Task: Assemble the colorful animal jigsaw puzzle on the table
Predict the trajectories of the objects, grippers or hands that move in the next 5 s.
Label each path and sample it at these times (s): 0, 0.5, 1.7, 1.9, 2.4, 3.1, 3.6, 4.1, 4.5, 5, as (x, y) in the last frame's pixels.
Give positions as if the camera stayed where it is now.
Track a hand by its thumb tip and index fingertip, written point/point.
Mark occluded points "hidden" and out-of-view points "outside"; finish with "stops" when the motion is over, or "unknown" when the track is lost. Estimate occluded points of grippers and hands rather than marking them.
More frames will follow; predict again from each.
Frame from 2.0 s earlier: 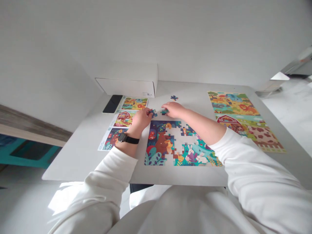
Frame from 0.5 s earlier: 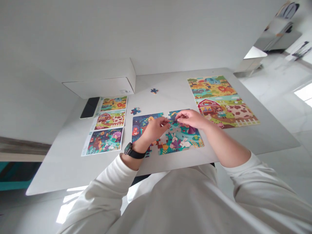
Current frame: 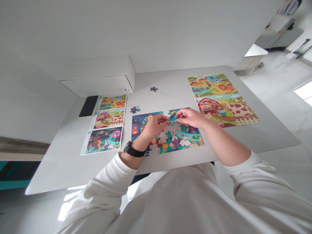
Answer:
teal jigsaw piece: (172, 120) (175, 117) (174, 124) (174, 125) (173, 125) (173, 123) (173, 122) (175, 125) stops
left hand: (170, 122)/(167, 123) (170, 122)/(169, 124) (170, 128)/(170, 125) (172, 132)/(173, 126) (171, 129)/(173, 123) (172, 125)/(169, 123) (168, 125)/(169, 121) (173, 134)/(176, 130) (173, 134)/(176, 132) (174, 140)/(177, 133)
right hand: (175, 122)/(176, 119) (176, 118)/(176, 117) (179, 123)/(178, 122) (179, 124)/(177, 123) (177, 124)/(176, 122) (175, 124)/(176, 121) (178, 125)/(178, 122) stops

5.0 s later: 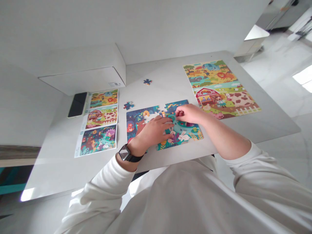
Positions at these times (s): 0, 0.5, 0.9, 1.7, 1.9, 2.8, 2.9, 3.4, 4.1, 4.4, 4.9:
puzzle section with bear: (140, 129) (140, 129) (140, 129) (139, 132) (142, 131) (146, 130) stops
left hand: (172, 135)/(175, 128) (137, 114)/(137, 106) (127, 109)/(125, 106) (147, 132)/(146, 118) (150, 130)/(148, 117) (153, 130)/(151, 116) (154, 129)/(151, 116) (151, 136)/(150, 122) stops
right hand: (177, 119)/(177, 118) (177, 120)/(177, 118) (177, 120)/(178, 118) (175, 124)/(168, 113) (175, 131)/(166, 116) (175, 130)/(167, 115) (175, 130)/(167, 115) (169, 149)/(162, 138) (168, 145)/(164, 142) (169, 143)/(164, 142) (170, 146)/(165, 146)

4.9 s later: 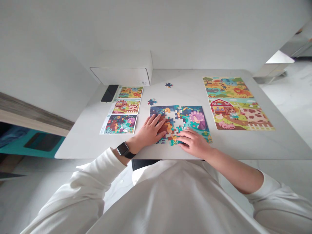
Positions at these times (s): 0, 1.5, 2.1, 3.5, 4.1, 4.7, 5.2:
left hand: (164, 132)/(165, 120) (170, 143)/(175, 139) (167, 140)/(168, 129) (162, 141)/(166, 138) (162, 143)/(166, 140) stops
right hand: (179, 143)/(175, 142) (181, 142)/(178, 143) (185, 125)/(182, 120) (173, 132)/(166, 123) (175, 131)/(171, 132) (177, 134)/(173, 134) (178, 135)/(173, 134)

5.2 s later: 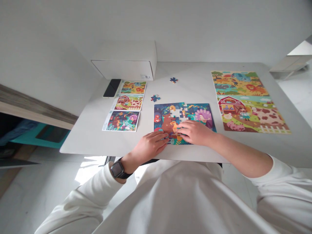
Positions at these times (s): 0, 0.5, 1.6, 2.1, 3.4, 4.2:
left hand: (166, 144)/(169, 141) (165, 145)/(169, 144) (176, 142)/(180, 128) (176, 142)/(180, 129) (177, 144)/(181, 129) (172, 119)/(174, 109)
right hand: (181, 134)/(176, 133) (181, 137)/(176, 135) (197, 127)/(192, 120) (180, 107)/(177, 104) (176, 108)/(177, 106) (177, 106)/(176, 105)

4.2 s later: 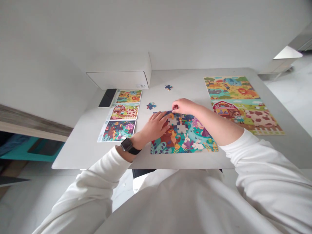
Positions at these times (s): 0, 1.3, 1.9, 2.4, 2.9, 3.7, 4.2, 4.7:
blue patterned jigsaw piece: (151, 106) (151, 106) (151, 106) (151, 106) (151, 106) (157, 107) (176, 115) (180, 117)
left hand: (169, 126)/(170, 116) (171, 126)/(172, 116) (171, 126)/(173, 116) (171, 126)/(173, 115) (150, 109)/(147, 100) (157, 108)/(152, 105) (176, 120)/(170, 118) (164, 113)/(162, 112)
right hand: (173, 112)/(172, 111) (183, 113)/(180, 110) (182, 116)/(179, 117) (182, 118)/(178, 118) (188, 119)/(184, 118) (187, 116)/(184, 116) (179, 117)/(180, 119) (181, 115)/(182, 115)

